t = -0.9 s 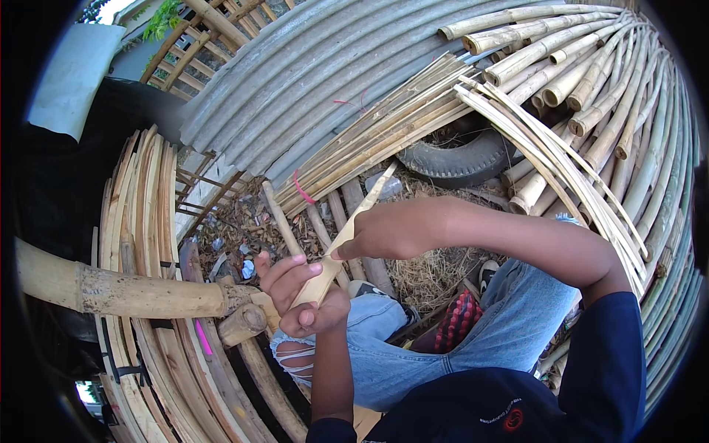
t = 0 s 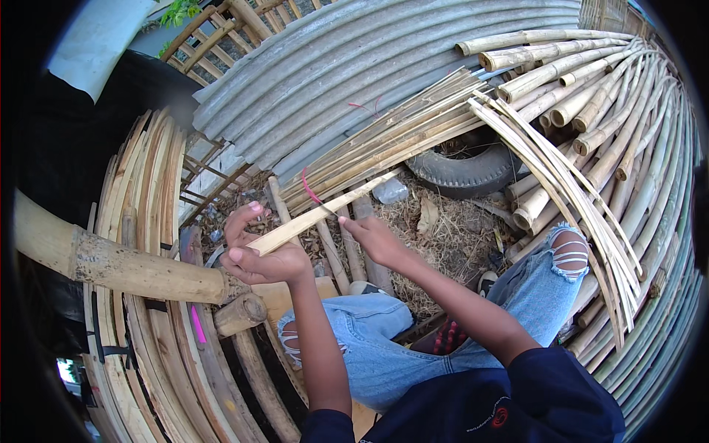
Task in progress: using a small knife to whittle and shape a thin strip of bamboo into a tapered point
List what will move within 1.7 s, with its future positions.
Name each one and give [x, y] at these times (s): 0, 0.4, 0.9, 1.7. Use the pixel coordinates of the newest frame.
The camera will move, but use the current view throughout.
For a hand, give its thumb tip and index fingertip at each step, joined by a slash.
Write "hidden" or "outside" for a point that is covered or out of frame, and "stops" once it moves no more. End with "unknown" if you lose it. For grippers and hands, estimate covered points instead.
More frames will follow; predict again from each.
thin tapered bamboo strip: [319, 214] [319, 210] [317, 201] [305, 196]
small knife: [332, 213] [372, 193] [373, 195] [347, 196]
left hand: [229, 254]/[250, 233] [230, 251]/[251, 216] [226, 246]/[253, 213] [213, 247]/[239, 224]
right hand: [352, 224]/[357, 236] [371, 199]/[376, 210] [371, 199]/[378, 209] [360, 202]/[366, 214]

